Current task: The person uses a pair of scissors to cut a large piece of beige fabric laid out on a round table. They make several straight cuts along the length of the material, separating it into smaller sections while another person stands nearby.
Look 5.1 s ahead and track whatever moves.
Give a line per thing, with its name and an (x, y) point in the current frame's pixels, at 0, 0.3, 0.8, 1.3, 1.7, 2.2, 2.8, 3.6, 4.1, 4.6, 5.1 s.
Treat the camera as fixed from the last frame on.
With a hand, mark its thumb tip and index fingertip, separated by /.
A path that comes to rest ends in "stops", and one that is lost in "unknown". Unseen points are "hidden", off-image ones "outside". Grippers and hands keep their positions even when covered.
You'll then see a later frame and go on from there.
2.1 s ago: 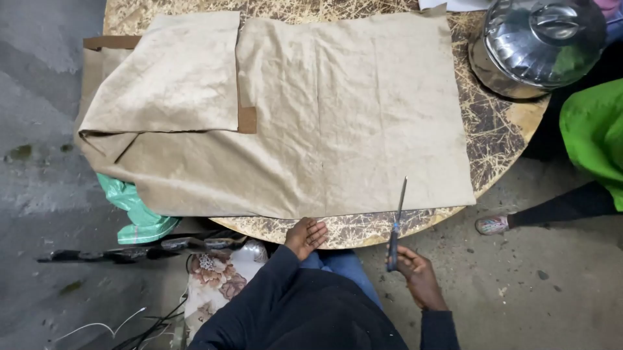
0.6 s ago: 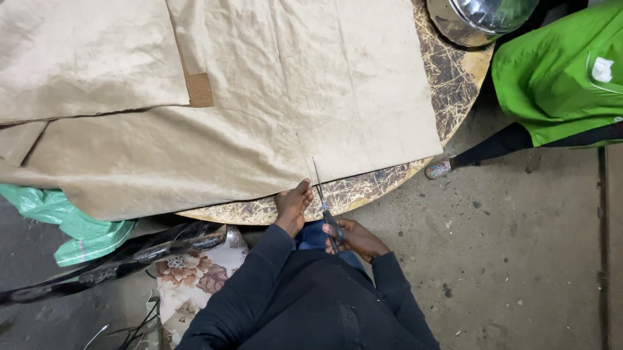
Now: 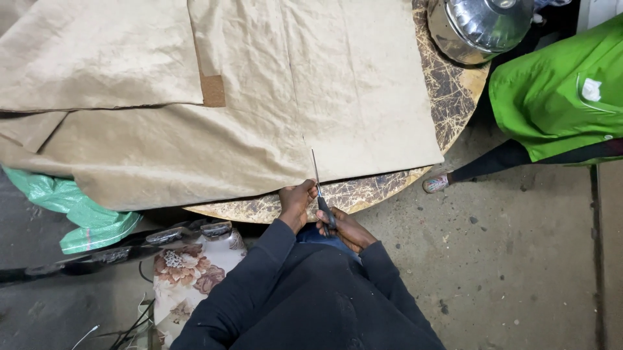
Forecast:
right hand: (315, 212)/(320, 220) (315, 209)/(319, 215) (317, 209)/(325, 214) (322, 203)/(331, 210) (323, 207)/(332, 213) (322, 204)/(327, 206) (317, 203)/(321, 210) (313, 215)/(321, 220) (323, 208)/(329, 220) (317, 206)/(322, 217) (320, 208)/(320, 216)

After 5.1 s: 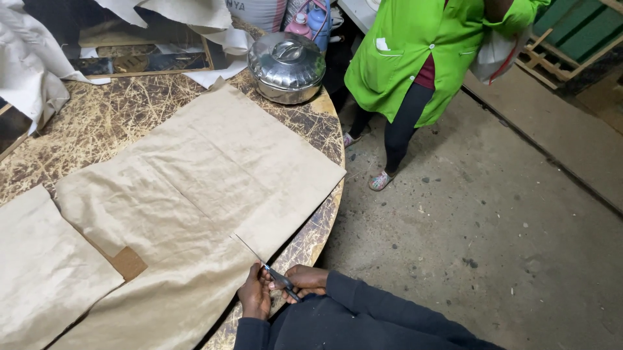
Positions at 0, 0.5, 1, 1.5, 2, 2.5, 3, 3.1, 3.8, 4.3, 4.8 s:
black-handled scissors: (266, 266) (266, 266) (263, 268) (263, 269) (258, 269) (261, 270) (261, 272) (262, 271) (261, 270) (256, 272) (260, 279)
large beige fabric: (158, 248) (160, 251) (157, 249) (157, 248) (153, 247) (147, 250) (149, 249) (150, 248) (149, 249) (146, 251) (142, 254)
left hand: (259, 263)/(260, 266) (259, 264)/(262, 264) (257, 265)/(262, 264) (257, 264)/(259, 263) (255, 261)/(260, 268) (256, 265)/(260, 270) (259, 266)/(262, 272) (259, 266)/(262, 274) (260, 270)/(261, 276) (258, 273)/(261, 278) (245, 270)/(250, 272)
right hand: (272, 285)/(278, 292) (273, 281)/(275, 288) (267, 281)/(273, 293) (268, 286)/(270, 294) (261, 284)/(267, 292) (267, 283)/(272, 292) (267, 285)/(273, 295) (267, 283)/(273, 292) (270, 283)/(276, 293) (260, 281)/(267, 296) (269, 287)/(281, 300)

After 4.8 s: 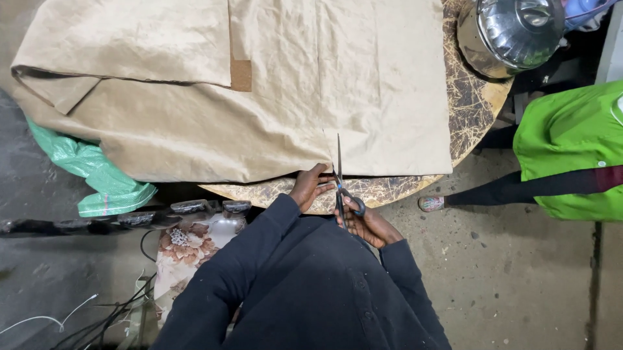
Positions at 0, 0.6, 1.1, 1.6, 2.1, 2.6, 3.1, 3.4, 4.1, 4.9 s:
black-handled scissors: (340, 184) (340, 181) (338, 181) (338, 183) (337, 178) (332, 174) (332, 171) (333, 169) (334, 168) (343, 171)
left hand: (329, 166)/(324, 168) (330, 171)/(327, 172) (330, 170)/(325, 170) (337, 177)/(326, 168) (332, 172)/(330, 176) (325, 178)/(317, 172) (329, 176)/(326, 179) (329, 174)/(319, 180) (330, 174)/(321, 177) (328, 171)/(321, 167)
right hand: (343, 196)/(337, 213) (343, 193)/(338, 211) (340, 191)/(336, 211) (341, 193)/(340, 213) (338, 189)/(336, 206) (330, 189)/(330, 204) (332, 185)/(328, 194) (334, 179)/(323, 191) (332, 181)/(326, 191) (338, 180)/(341, 196)

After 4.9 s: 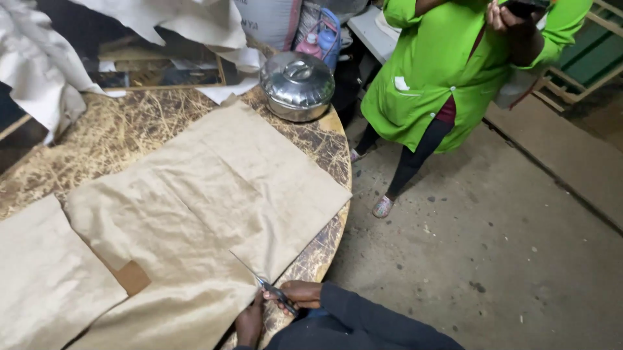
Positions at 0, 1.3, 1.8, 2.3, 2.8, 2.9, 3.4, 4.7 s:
large beige fabric: (162, 264) hidden hidden (161, 260) (147, 265) (150, 262) (156, 259) (159, 258)
right hand: (264, 295)/(278, 303) (267, 278)/(278, 286) (270, 289)/(286, 293) (265, 287)/(281, 295) (262, 298)/(271, 302) (263, 297)/(270, 303) (264, 294)/(270, 306) (260, 290)/(265, 302)

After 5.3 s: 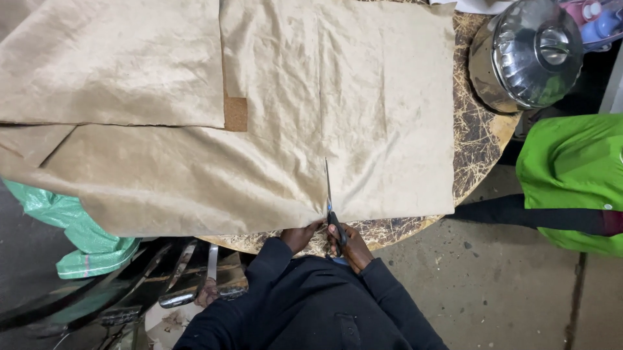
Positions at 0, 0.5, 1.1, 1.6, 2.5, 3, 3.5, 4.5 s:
black-handled scissors: (330, 206) (331, 206) (331, 197) (332, 194) (334, 183) (332, 179) (332, 175) (332, 188)
left hand: (325, 224)/(323, 214) (321, 224)/(323, 213) (320, 222)/(322, 210) (319, 223)/(323, 211) (317, 224)/(324, 213) (316, 223)/(325, 212) (319, 224)/(320, 212) (326, 262)/(315, 270)
right hand: (329, 228)/(328, 236) (331, 222)/(327, 230) (332, 214)/(326, 224) (333, 209)/(328, 220) (335, 197)/(329, 211) (334, 193)/(328, 208) (332, 188)/(327, 204) (339, 202)/(325, 215)

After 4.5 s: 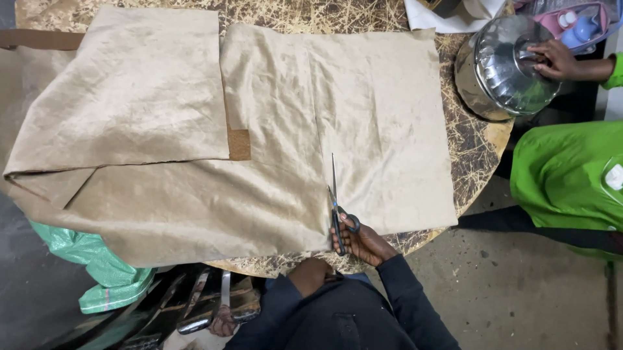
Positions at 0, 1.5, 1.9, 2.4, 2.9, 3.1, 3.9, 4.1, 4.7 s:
black-handled scissors: (335, 205) (334, 203) (333, 200) (334, 199) (331, 194) (330, 188) stops
left hand: (336, 278)/(326, 286) (315, 245)/(329, 221) (316, 240)/(328, 218) (311, 245)/(329, 225) (309, 246)/(324, 229) stops
right hand: (342, 218)/(331, 231) (331, 219)/(331, 229) (328, 216)/(328, 225) (332, 217)/(330, 226) (324, 209)/(328, 221) (320, 202)/(327, 214) (324, 206)/(331, 219) stops

